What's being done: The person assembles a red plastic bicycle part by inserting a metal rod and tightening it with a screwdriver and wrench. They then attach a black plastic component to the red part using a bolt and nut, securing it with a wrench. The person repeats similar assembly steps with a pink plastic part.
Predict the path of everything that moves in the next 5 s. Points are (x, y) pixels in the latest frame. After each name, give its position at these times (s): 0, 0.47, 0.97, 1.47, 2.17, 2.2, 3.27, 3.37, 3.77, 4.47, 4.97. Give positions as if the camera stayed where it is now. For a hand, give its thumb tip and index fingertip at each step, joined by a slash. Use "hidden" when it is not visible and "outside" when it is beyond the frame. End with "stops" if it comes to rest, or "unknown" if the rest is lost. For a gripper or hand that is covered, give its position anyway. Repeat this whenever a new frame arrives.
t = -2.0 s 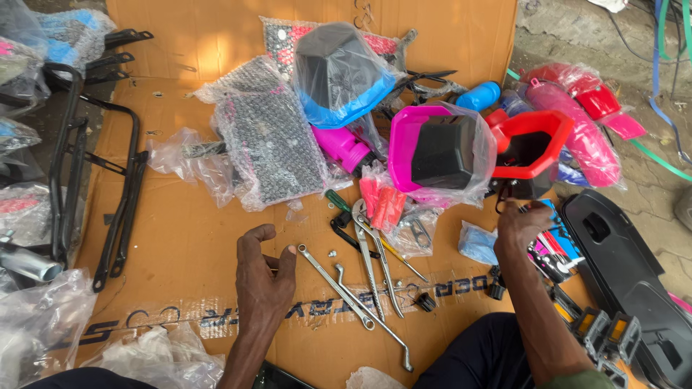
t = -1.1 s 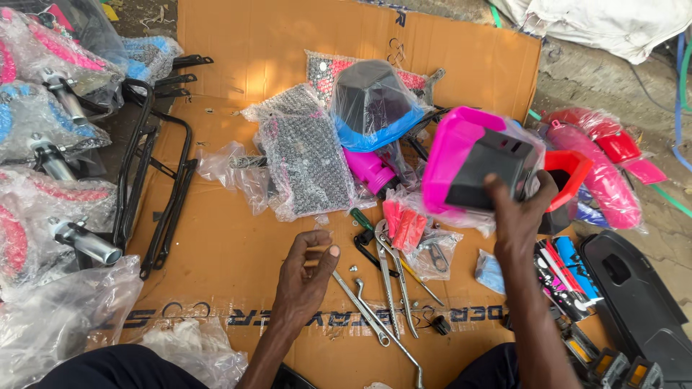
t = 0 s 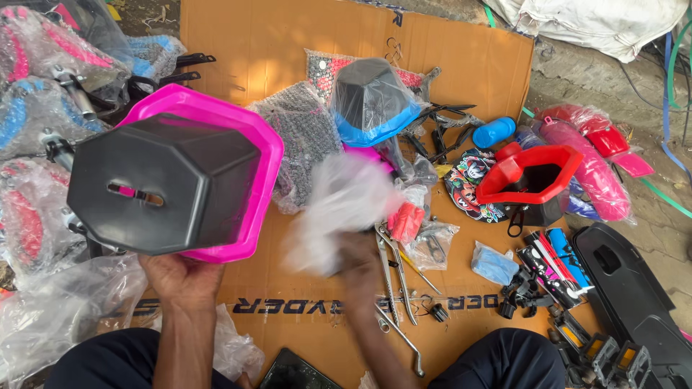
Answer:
pink and black plastic basket: (178, 178) (224, 181) (218, 194) (217, 196) (224, 198) (229, 202) (250, 212) (250, 211) (250, 211) (224, 219) (262, 221)
pink water bottle: (369, 158) (369, 158) (365, 157) (372, 153) (496, 129) stops
left hand: (146, 211)/(178, 192) (155, 214)/(181, 187) (156, 218)/(177, 191) (161, 211)/(183, 187) (171, 189)/(184, 180) (179, 187)/(189, 178) (272, 221)/(263, 218) (271, 222)/(264, 225) (277, 226)/(270, 234) (243, 218)/(236, 240) (257, 197)/(253, 228)
right hand: (338, 255)/(332, 239) (197, 360)/(185, 345) (384, 179)/(383, 166) (383, 168)/(399, 149) (437, 186)/(436, 184) (430, 195)/(428, 192) (376, 246)/(369, 238) (364, 244)/(369, 240) (389, 249)/(390, 245) (566, 376)/(564, 383) outside

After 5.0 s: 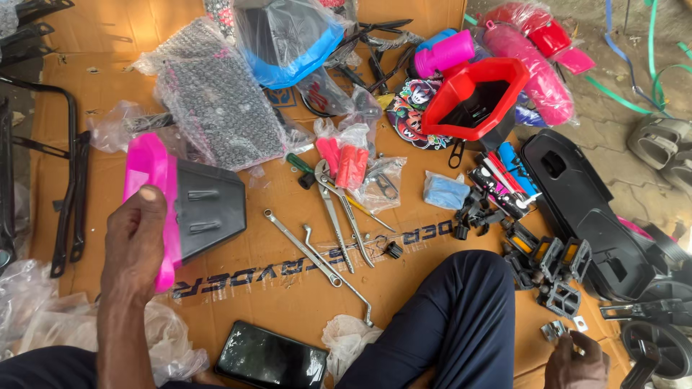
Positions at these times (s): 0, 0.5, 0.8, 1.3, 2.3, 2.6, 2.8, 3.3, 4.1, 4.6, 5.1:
small clear hardware bag: (379, 184) (375, 193) (368, 195) (299, 236) (240, 234) (251, 227) (256, 225) (258, 260) (293, 226) (276, 258) (274, 255)
small slotted metal plate: (386, 186) hidden hidden hidden (497, 234) hidden hidden hidden hidden hidden hidden
black metal clamp with bolts: hidden hidden hidden hidden hidden hidden hidden hidden hidden (296, 255) (280, 260)
left hand: (158, 186)/(167, 222) (236, 228)/(209, 205) (302, 242)/(298, 220) (301, 239)/(296, 231) (274, 239)/(264, 241) (268, 238)/(264, 232) (283, 244)/(276, 242) (290, 236)/(292, 237) (295, 227)/(297, 228) (276, 230)/(280, 226) (273, 223)/(278, 210)
right hand: (564, 335)/(573, 342) (388, 199)/(395, 197) (393, 191)/(398, 198) (345, 214)/(338, 218) (495, 243)/(509, 228) (520, 282)/(533, 273) (409, 254)/(411, 242) (296, 242)/(294, 230) (330, 221)/(325, 214) (325, 251)/(315, 223) (331, 229)/(330, 218)

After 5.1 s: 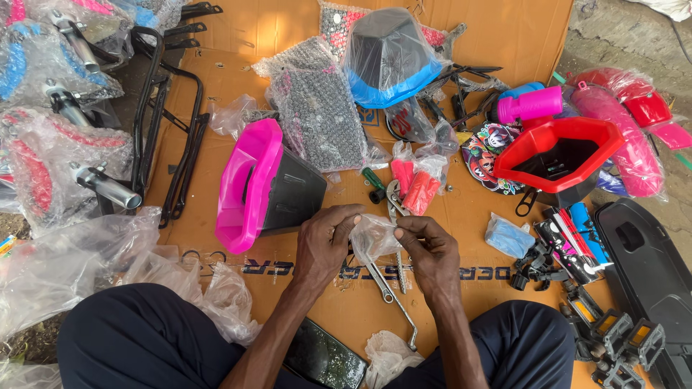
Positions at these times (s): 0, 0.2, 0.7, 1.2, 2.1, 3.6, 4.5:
small clear hardware bag: (373, 238) (392, 216) hidden hidden hidden hidden hidden
black metal clamp with bolts: (356, 250) (354, 249) (354, 249) (354, 243) (363, 230) (359, 224) (356, 230)
left hand: (356, 215)/(361, 205) (335, 209)/(336, 194) (342, 212)/(343, 196) (328, 225)/(334, 213) (360, 227)/(359, 221) (351, 214)/(347, 232) (350, 222)/(348, 235)
right hand: (398, 235)/(398, 225) (412, 236)/(416, 220) (274, 328)/(267, 316) (358, 244)/(366, 228) (371, 238)/(366, 235) (364, 229)/(365, 219) (360, 233)/(353, 229)

